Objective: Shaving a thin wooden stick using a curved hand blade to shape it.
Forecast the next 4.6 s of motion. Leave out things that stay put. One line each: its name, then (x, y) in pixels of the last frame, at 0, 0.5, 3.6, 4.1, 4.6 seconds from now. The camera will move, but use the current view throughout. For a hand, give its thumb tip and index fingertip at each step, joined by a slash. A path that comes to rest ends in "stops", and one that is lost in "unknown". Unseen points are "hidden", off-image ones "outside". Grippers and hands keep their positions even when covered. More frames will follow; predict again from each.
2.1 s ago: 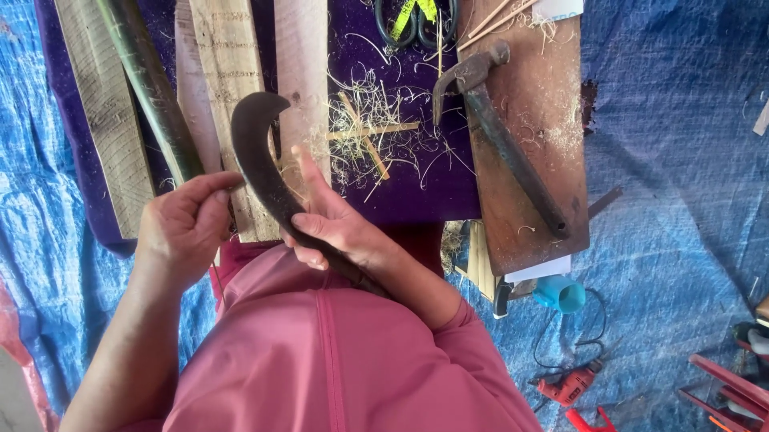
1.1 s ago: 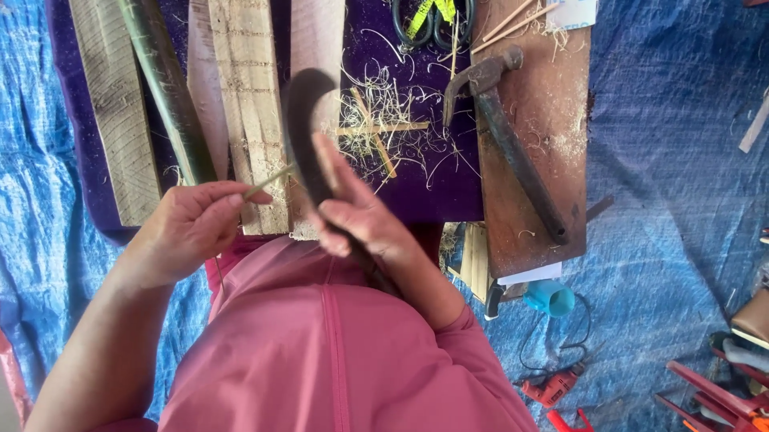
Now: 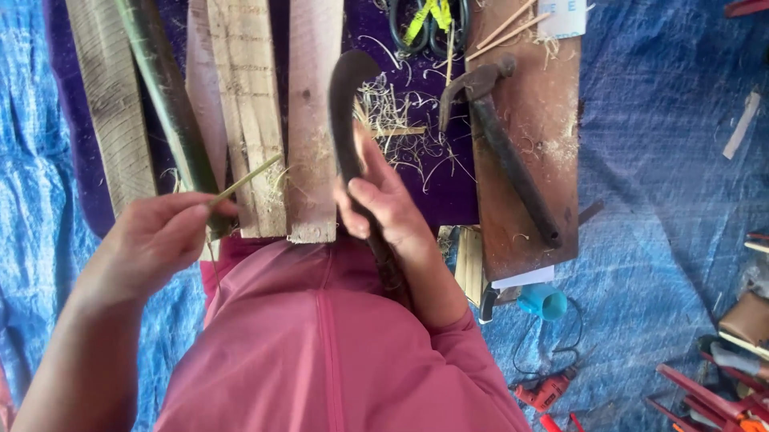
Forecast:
dark curved hand blade: (354, 182) (344, 185) (370, 170) (311, 187) (291, 183)
thin wooden stick: (238, 185) (239, 175) hidden (320, 149) (300, 139)
left hand: (209, 212)/(242, 218) (219, 203)/(244, 201) (166, 27)/(316, 27) (280, 173)/(295, 196) (262, 154)/(275, 184)
right hand: (346, 186)/(341, 126) (338, 189)/(325, 133) (368, 161)/(359, 118) (319, 197)/(302, 130) (305, 197)/(295, 131)

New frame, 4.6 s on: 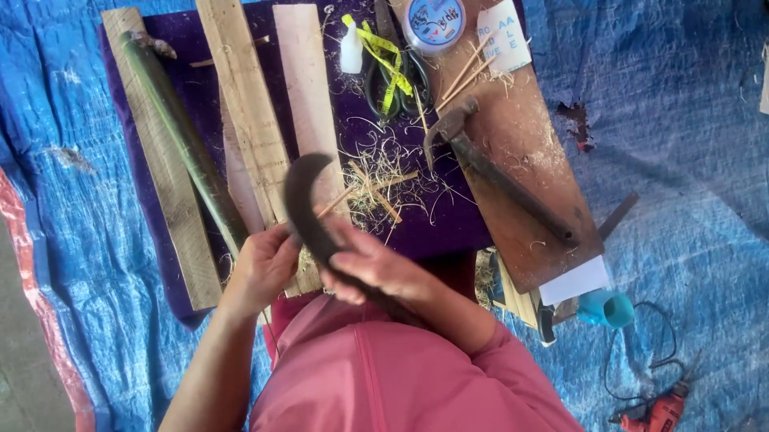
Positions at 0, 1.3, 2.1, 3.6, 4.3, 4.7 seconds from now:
dark curved hand blade: (324, 248) (317, 253) (320, 254) (375, 222) (351, 239) (359, 234)
thin wooden stick: (324, 211) (317, 220) (319, 220) (313, 225) (315, 232) (305, 227)
left hand: (297, 231)/(311, 252) (292, 238)/(310, 252) (289, 237)/(306, 236) (286, 248)/(298, 236) (290, 246)/(306, 245) (288, 248)/(302, 243)
right hand: (337, 257)/(320, 206) (329, 260)/(309, 215) (333, 259)/(318, 209) (372, 229)/(353, 195) (351, 251)/(330, 212) (363, 243)/(352, 194)

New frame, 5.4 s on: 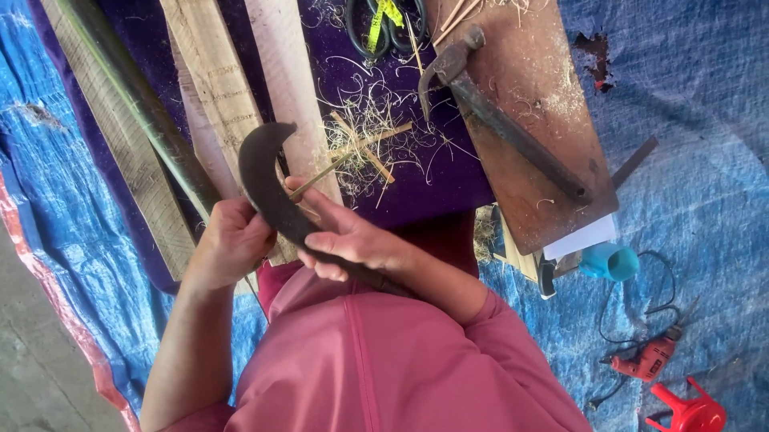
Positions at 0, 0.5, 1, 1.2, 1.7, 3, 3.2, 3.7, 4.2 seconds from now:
dark curved hand blade: (297, 227) (309, 215) (330, 201) (321, 202) (304, 218) (333, 198) (298, 227) (371, 168) (355, 177)
thin wooden stick: (300, 190) (309, 180) (295, 194) (288, 198) (304, 188) (291, 196) (298, 191) (256, 210) (261, 203)
left hand: (278, 211)/(297, 215) (280, 203)/(300, 213) (274, 209)/(292, 213) (270, 215)/(294, 214) (270, 215)/(290, 210) (267, 216)/(289, 213) (267, 213)/(288, 210) (227, 241)/(252, 226) (228, 239)/(251, 223)
right hand: (314, 233)/(287, 189) (317, 228)/(299, 166) (331, 220)/(306, 178) (332, 218)/(303, 176) (318, 230)/(291, 191) (335, 213)/(311, 175) (317, 232)/(288, 181) (370, 179)/(350, 145) (355, 186)/(337, 147)

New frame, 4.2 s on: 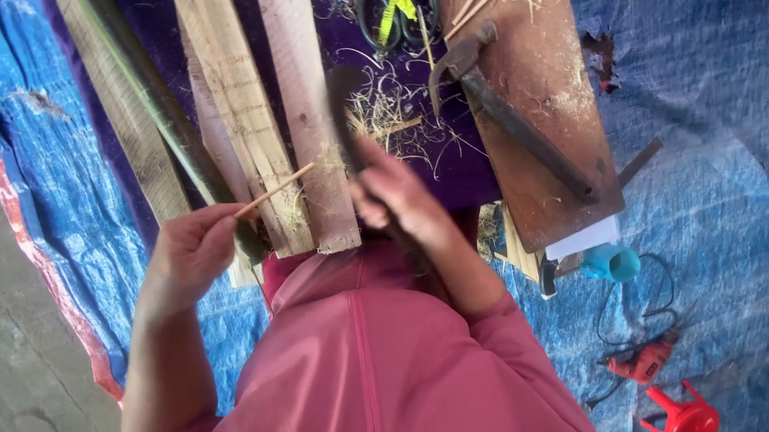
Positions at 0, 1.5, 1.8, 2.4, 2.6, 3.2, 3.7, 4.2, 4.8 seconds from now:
dark curved hand blade: (359, 172) (323, 205) (334, 198) (361, 183) (299, 223) (326, 196) (324, 199) (300, 220) (374, 162)
thin wooden stick: (264, 197) (285, 195) (286, 200) (278, 182) (297, 187) (288, 192) (291, 198) (303, 191) (274, 193)
left hand: (232, 233)/(255, 217) (261, 210)/(283, 208) (256, 221)/(280, 216) (249, 220)/(268, 209) (270, 214)/(291, 219) (255, 221)/(279, 214) (265, 221)/(284, 211) (275, 210)/(294, 221) (249, 216)/(272, 223)
right hand: (360, 180)/(341, 141) (326, 222)/(301, 168) (335, 213)/(309, 170) (363, 195)/(340, 138) (314, 235)/(288, 184) (342, 204)/(315, 163) (340, 205)/(313, 167) (314, 231)/(285, 185) (376, 175)/(355, 141)

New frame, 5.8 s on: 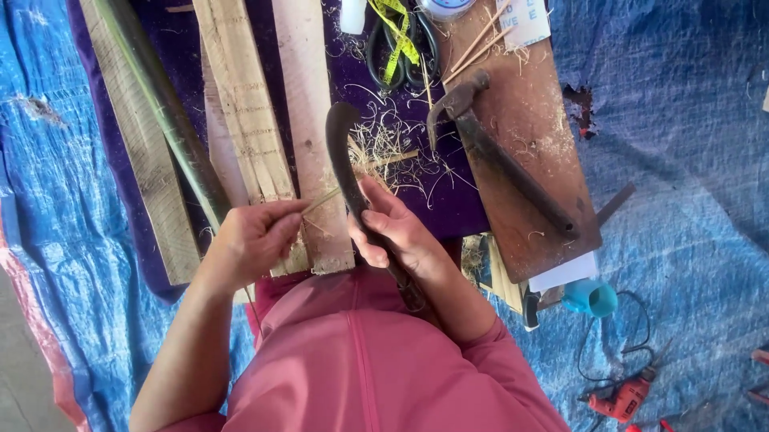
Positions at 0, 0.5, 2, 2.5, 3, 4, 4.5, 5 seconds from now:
dark curved hand blade: (356, 204) (353, 194) (322, 216) (339, 202) (340, 204) (307, 223) (347, 198) (307, 230)
thin wooden stick: (308, 209) (296, 212) (284, 213) (277, 215) (279, 215) (279, 218) (270, 205) (267, 220)
left hand: (292, 221)/(307, 207) (261, 234)/(282, 226) (255, 232)/(280, 229) (245, 237)/(277, 230) (248, 240)/(277, 235) (258, 230)/(285, 232) (239, 233)/(268, 228) (246, 235)/(275, 230)
right hand: (364, 213)/(346, 166) (359, 208)/(339, 173) (330, 223)/(307, 185) (344, 212)/(325, 172) (345, 214)/(321, 179) (315, 233)/(292, 199) (353, 211)/(339, 157) (315, 242)/(300, 183)

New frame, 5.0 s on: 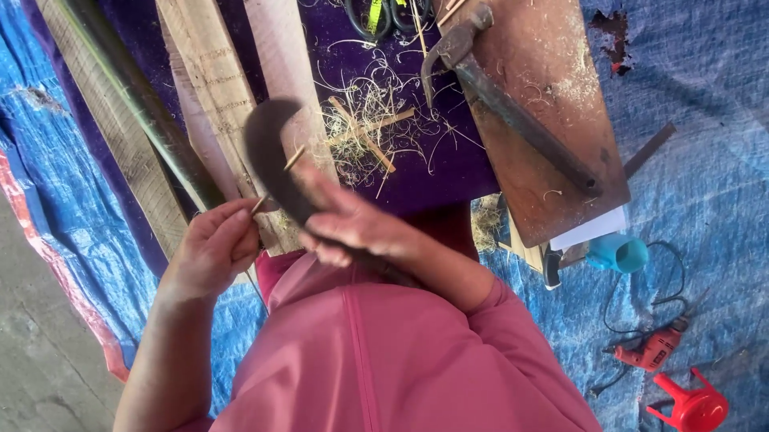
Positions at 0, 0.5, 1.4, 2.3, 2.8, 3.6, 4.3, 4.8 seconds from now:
dark curved hand blade: (300, 210) (282, 225) (296, 204) (326, 188) (352, 173) (298, 212) (296, 219) (293, 219)
thin wooden stick: (261, 202) (283, 189) (253, 201) (253, 198) (253, 202) (294, 176) (287, 180) (289, 181)
left hand: (241, 219)/(270, 211) (250, 215)/(281, 219) (230, 231)/(248, 209) (228, 234)/(249, 216) (231, 234)/(253, 216) (261, 211)/(287, 217) (248, 215)/(277, 220) (248, 220)/(275, 231)
right hand: (309, 222)/(290, 160) (300, 240)/(273, 179) (307, 213)/(292, 150) (334, 205)/(312, 138) (350, 186)/(325, 136) (313, 223)/(285, 173) (304, 233)/(282, 168) (307, 235)/(291, 169)

